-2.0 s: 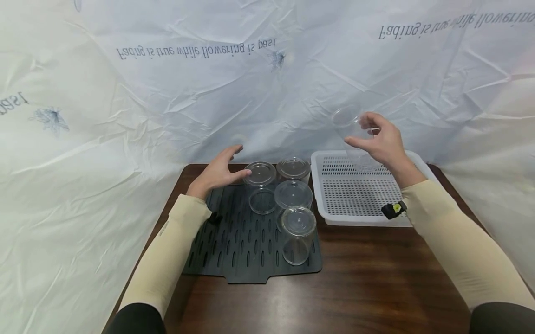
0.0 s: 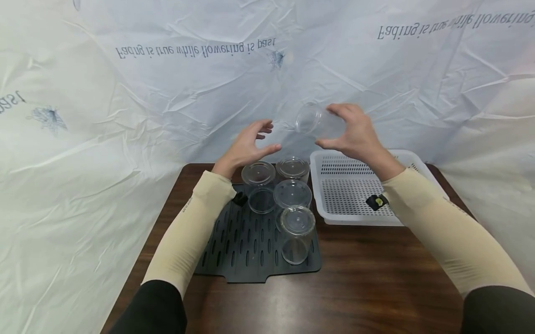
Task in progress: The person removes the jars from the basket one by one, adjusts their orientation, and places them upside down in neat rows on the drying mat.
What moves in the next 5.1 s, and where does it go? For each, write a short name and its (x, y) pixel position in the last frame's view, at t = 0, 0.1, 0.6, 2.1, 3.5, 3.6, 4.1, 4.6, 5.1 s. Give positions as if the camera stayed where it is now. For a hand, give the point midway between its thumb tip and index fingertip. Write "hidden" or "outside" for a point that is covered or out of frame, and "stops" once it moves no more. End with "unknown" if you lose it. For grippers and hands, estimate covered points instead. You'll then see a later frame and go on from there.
tall clear plastic jar: (324, 126) (322, 126) (315, 131) (306, 139) (310, 139) stops
right hand: (325, 124) (323, 125) (314, 130) (300, 140) (316, 112) (321, 109) (340, 106) (346, 116) (348, 124)

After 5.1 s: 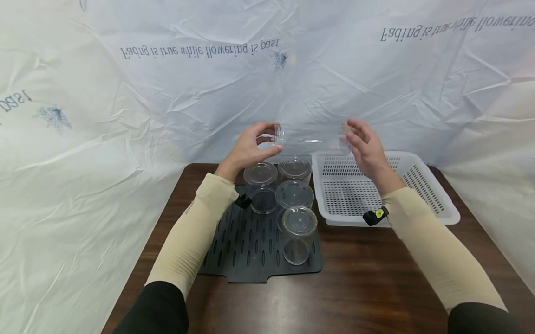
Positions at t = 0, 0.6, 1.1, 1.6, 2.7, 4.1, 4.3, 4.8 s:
tall clear plastic jar: (313, 138) (314, 139) (316, 139) (317, 140) (316, 138) (293, 158) (293, 160) (284, 175)
left hand: (282, 135) (282, 136) (283, 136) (283, 137) (272, 141) (241, 155) (239, 159) (237, 173)
right hand: (350, 126) (348, 135) (342, 139) (343, 140) (345, 128) (316, 137) (314, 140) (302, 152)

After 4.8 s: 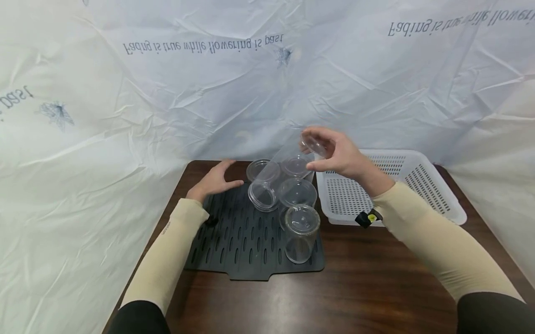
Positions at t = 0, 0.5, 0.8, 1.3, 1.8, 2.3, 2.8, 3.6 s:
tall clear plastic jar: (287, 173) (278, 180) (277, 183) (269, 193) (266, 201) (266, 209) (266, 214) hidden
left hand: (239, 171) (239, 183) (239, 188) (239, 196) unknown
right hand: (306, 151) (294, 161) (288, 166) (277, 176) (269, 187) (266, 196) (264, 202) unknown

